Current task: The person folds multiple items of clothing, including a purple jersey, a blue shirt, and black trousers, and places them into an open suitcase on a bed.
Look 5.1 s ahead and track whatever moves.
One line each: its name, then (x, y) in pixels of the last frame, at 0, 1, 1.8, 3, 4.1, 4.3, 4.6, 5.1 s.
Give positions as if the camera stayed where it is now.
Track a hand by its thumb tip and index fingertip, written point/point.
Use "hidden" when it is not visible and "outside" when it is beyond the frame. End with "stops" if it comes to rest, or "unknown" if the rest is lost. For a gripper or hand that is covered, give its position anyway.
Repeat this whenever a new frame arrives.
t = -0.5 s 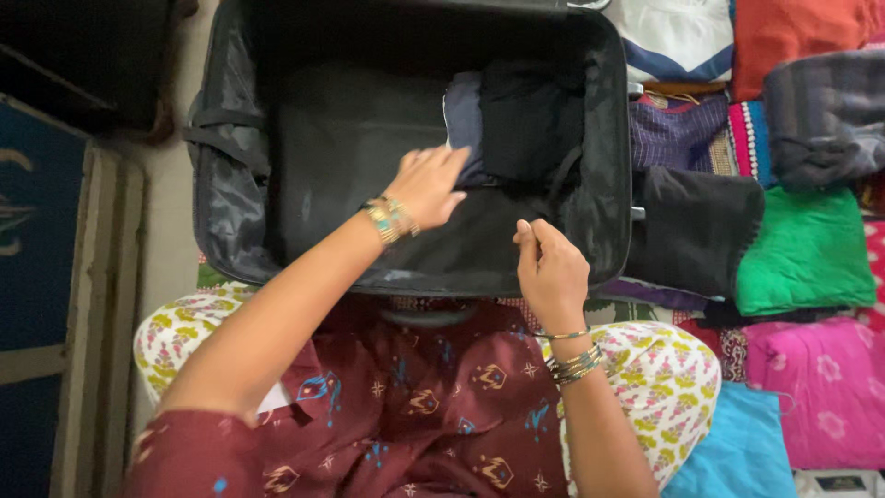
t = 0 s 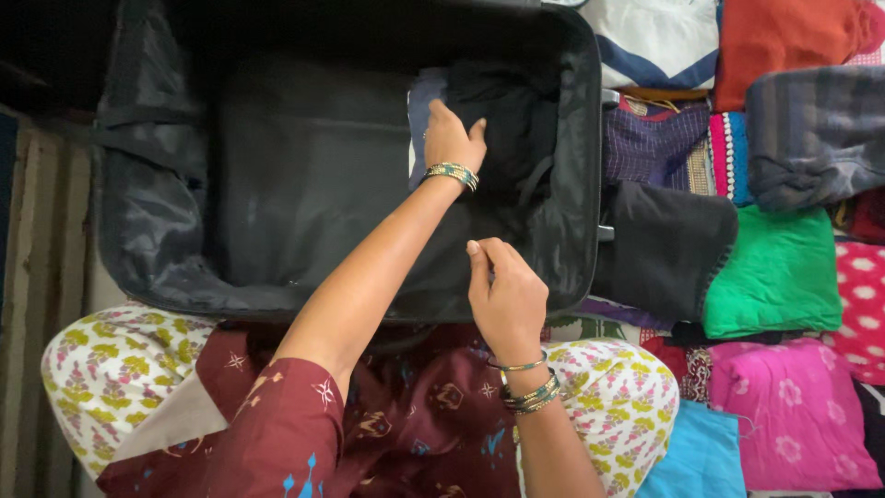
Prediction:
black trousers: (503, 122) (505, 120) (538, 291) (619, 457) outside outside outside outside
left hand: (482, 124)/(444, 104) (491, 125)/(439, 99) (517, 396)/(542, 393) outside (552, 380)/(562, 373) (547, 378)/(567, 372) (569, 431)/(591, 409) (550, 407)/(567, 387)
right hand: (473, 243)/(477, 251) (474, 248)/(473, 249) (527, 282)/(512, 271) outside outside outside outside outside

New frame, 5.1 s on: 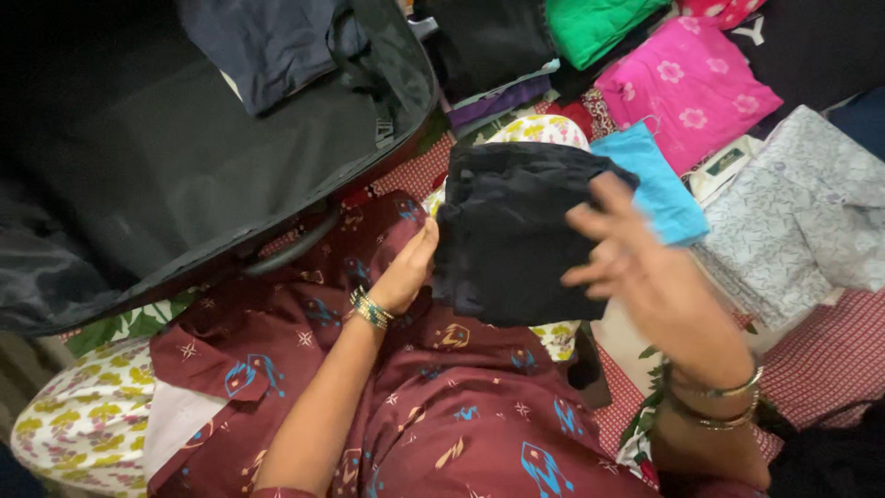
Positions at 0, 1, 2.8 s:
left hand: (433, 220)/(450, 202) (459, 213)/(456, 213) (431, 213)/(437, 207)
right hand: (612, 253)/(590, 207) (586, 272)/(574, 238) unknown

